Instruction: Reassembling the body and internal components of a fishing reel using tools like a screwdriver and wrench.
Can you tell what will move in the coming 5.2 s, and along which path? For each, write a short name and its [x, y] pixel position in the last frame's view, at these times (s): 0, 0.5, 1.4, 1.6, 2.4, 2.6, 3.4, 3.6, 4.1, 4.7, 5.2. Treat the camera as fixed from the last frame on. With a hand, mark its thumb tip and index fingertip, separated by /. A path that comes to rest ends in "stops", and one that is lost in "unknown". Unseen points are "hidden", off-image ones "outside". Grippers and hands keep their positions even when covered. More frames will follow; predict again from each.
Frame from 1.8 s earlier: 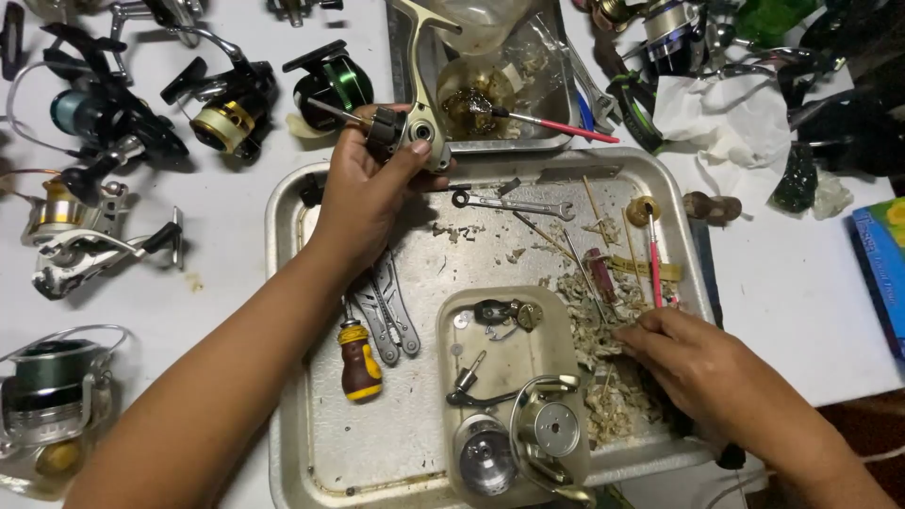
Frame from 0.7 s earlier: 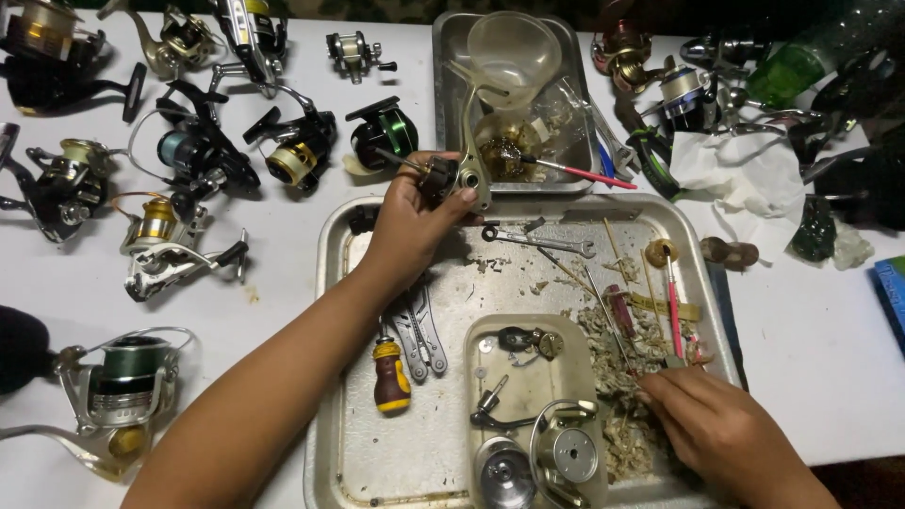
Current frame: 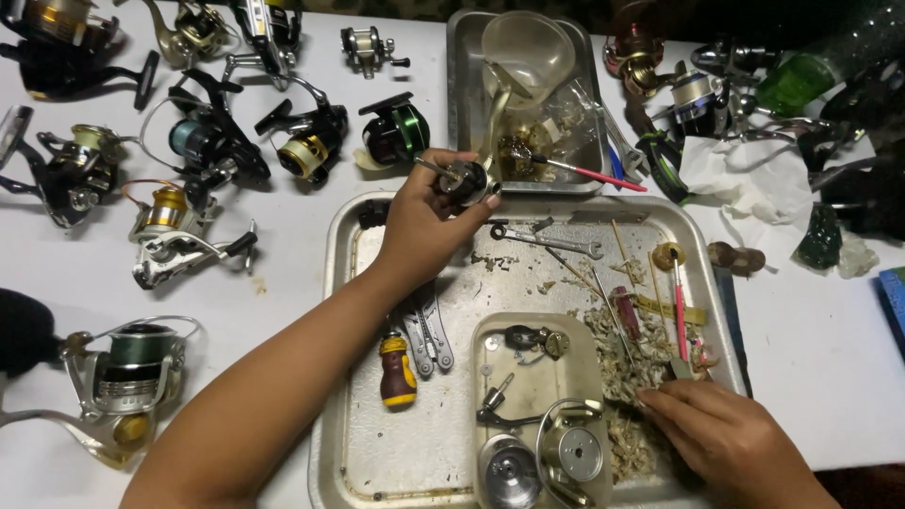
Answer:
champagne fishing reel body: [484, 173] [482, 176] [471, 163] [468, 158] [478, 166] [474, 162] [466, 156] [467, 161] [495, 194] [522, 233] [520, 229]
small metal screw: hidden hidden hidden hidden hidden hidden hidden hidden [551, 210] [540, 230] [542, 232]
left hand: [496, 205]/[474, 169] [491, 199]/[468, 167] [475, 181]/[458, 161] [471, 177]/[457, 169] [465, 186]/[472, 154] [461, 184]/[466, 154] [450, 168]/[459, 148] [451, 170]/[459, 150] [481, 203]/[490, 178] [518, 258]/[525, 214] [517, 255]/[520, 208]
right hand: [653, 427]/[641, 394] [657, 414]/[639, 388] [632, 326]/[620, 296] [551, 280]/[548, 264] [550, 245]/[523, 222] [539, 239]/[531, 225] [501, 267]/[507, 256] [493, 266]/[502, 258] [566, 214]/[553, 204] [545, 235]/[544, 226] [548, 237]/[550, 225]

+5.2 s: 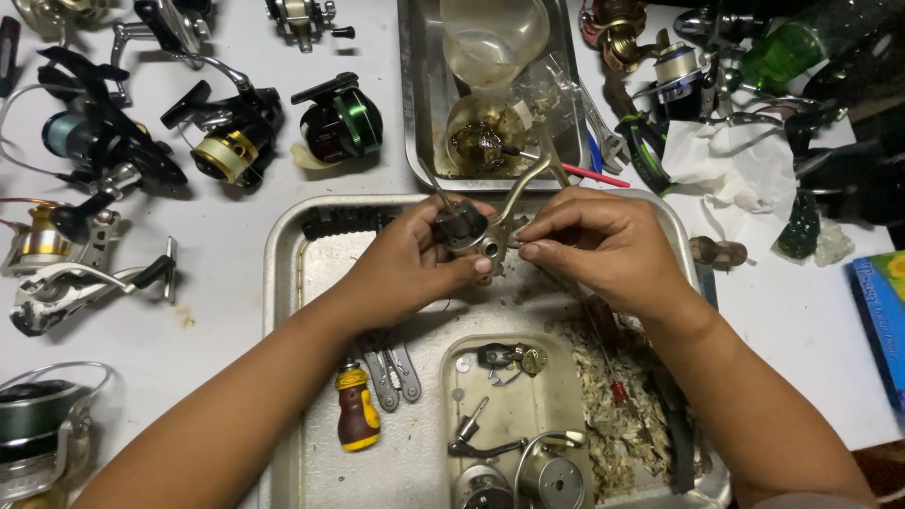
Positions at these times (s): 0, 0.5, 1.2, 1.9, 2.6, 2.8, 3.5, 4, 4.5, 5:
champagne fishing reel body: [489, 239] [481, 228] [457, 243] [435, 246] [451, 227] [448, 225] [451, 223] [451, 224] [465, 216] [502, 232]
small metal screw: [515, 245] [505, 239] hidden hidden hidden hidden [661, 251] [661, 248] [684, 236] [595, 228]
left hand: [487, 271]/[489, 213] [471, 252]/[478, 207] [471, 274]/[462, 225] [467, 268]/[447, 203] [459, 250]/[445, 189] [457, 247]/[444, 186] [458, 246]/[446, 184] [458, 246]/[446, 185] [462, 240]/[461, 183] [500, 276]/[502, 184]
right hand: [521, 250]/[523, 236] [510, 246]/[512, 229] [508, 264]/[506, 249] [496, 285]/[493, 267] [702, 246]/[698, 238] [685, 265]/[679, 253] [678, 263]/[669, 253] [683, 259]/[671, 250] [699, 240]/[694, 228] [607, 241]/[603, 223]

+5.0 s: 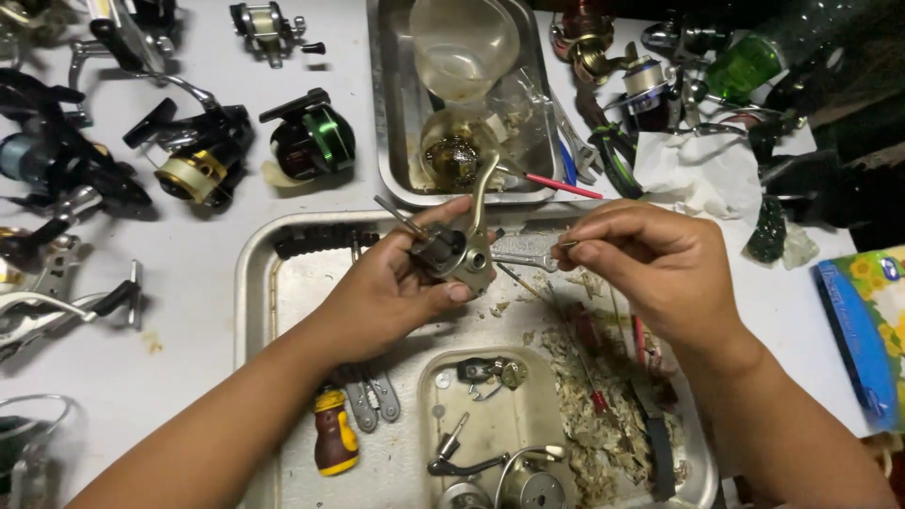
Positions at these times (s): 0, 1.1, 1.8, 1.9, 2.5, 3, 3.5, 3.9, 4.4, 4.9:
champagne fishing reel body: [472, 252] [476, 265] [474, 264] [474, 264] [474, 263] [476, 259] [438, 219] [425, 206] [416, 196] [418, 195]
small metal screw: [564, 245] [487, 248] [485, 258] [487, 256] [486, 257] hidden hidden hidden hidden hidden
left hand: [470, 297]/[471, 202] [479, 312]/[483, 208] [481, 315]/[486, 214] [484, 318]/[491, 218] [477, 315]/[487, 216] [475, 309]/[482, 211] [440, 262]/[430, 195] [422, 239]/[425, 183] [415, 226]/[415, 167] [417, 224]/[416, 165]
right hand: [576, 258]/[572, 240] [493, 255]/[493, 246] [488, 265]/[491, 250] [491, 265]/[494, 246] [489, 264]/[491, 251] [506, 257]/[500, 236] [640, 270]/[634, 263] [557, 292]/[554, 284] [463, 303]/[461, 288] [467, 284]/[466, 282]

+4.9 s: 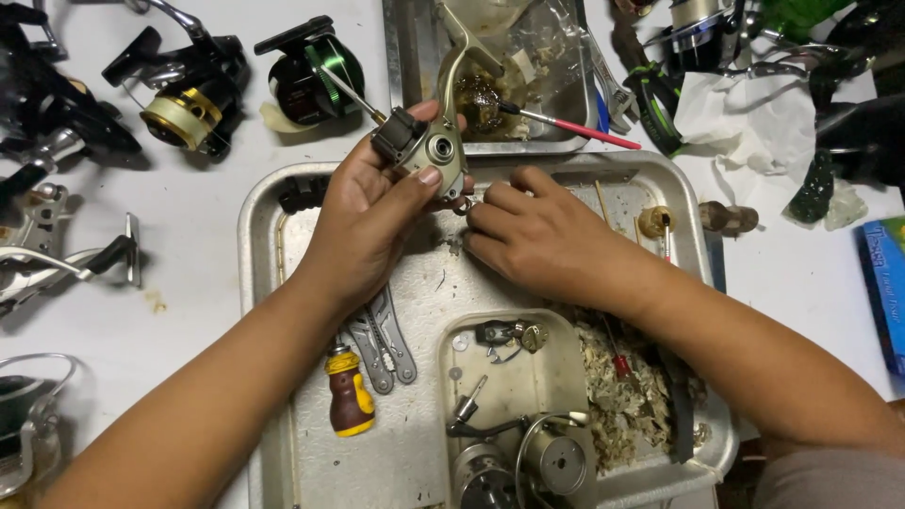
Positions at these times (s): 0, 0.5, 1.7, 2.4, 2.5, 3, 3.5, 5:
small metal screw: hidden hidden [708, 177] [672, 217] [670, 217] [671, 216] [691, 219] [673, 215]
right hand: [487, 243]/[486, 241] [476, 245]/[490, 230] [721, 180]/[726, 178] [699, 225]/[685, 216] [695, 226]/[684, 216] [702, 227]/[687, 215] [708, 220]/[698, 216] [701, 228]/[687, 215]

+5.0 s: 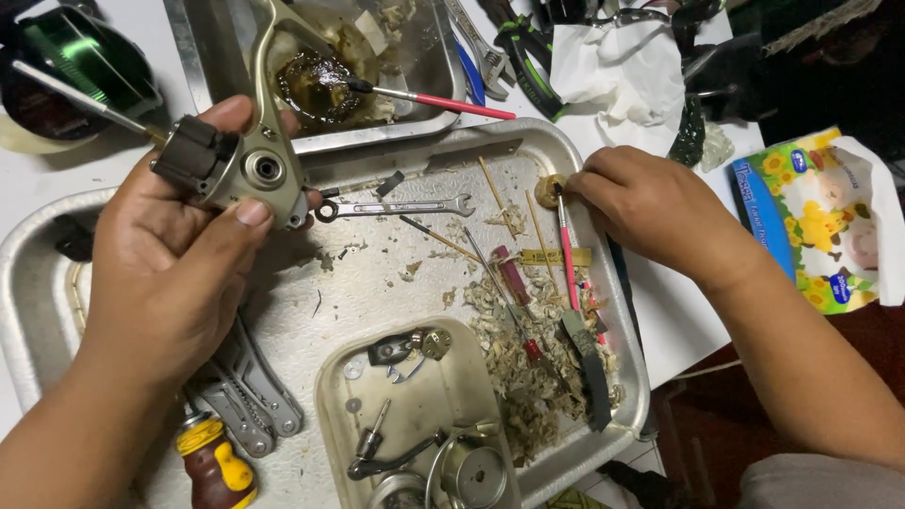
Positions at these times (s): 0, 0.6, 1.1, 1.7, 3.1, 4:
champagne fishing reel body: [262, 163] [262, 163] [292, 183] [313, 196] stops
small metal screw: [560, 185] [565, 193] [552, 186] [307, 227] [346, 241] [340, 246]
left hand: [267, 212]/[249, 110] [265, 213]/[251, 111] [301, 237]/[279, 136] [336, 265]/[316, 142] [319, 254]/[301, 137] [316, 258]/[302, 138]
right hand: [588, 196]/[573, 184] [590, 198]/[576, 186] [565, 186]/[557, 183] [319, 228]/[315, 205] [363, 246]/[356, 235] [353, 245]/[355, 236]

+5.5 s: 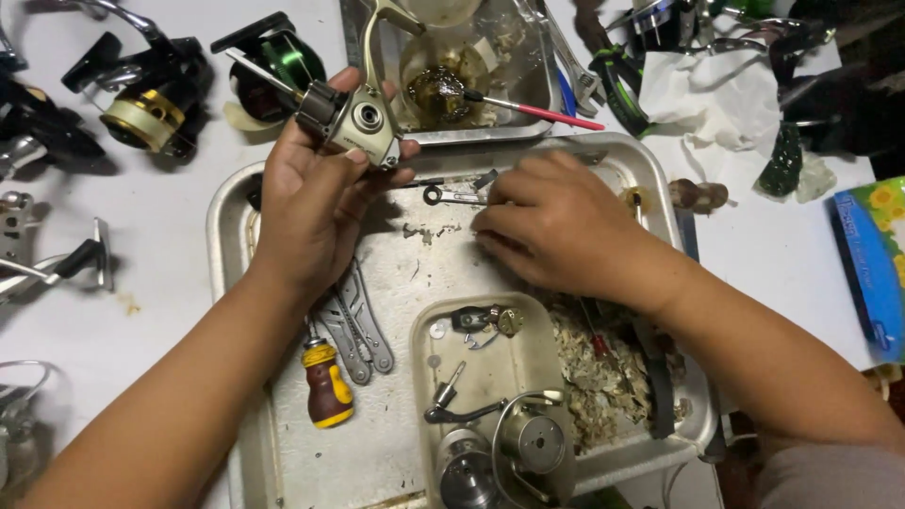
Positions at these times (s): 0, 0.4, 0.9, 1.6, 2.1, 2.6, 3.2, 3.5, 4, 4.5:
right hand: [478, 241]/[484, 226] [442, 229]/[461, 230] [508, 247]/[515, 247] [699, 216]/[697, 210] [641, 262]/[641, 256] [640, 263]/[641, 254] [683, 239]/[684, 229] [698, 242]/[699, 230] [718, 243]/[718, 239] [723, 249]/[720, 244]

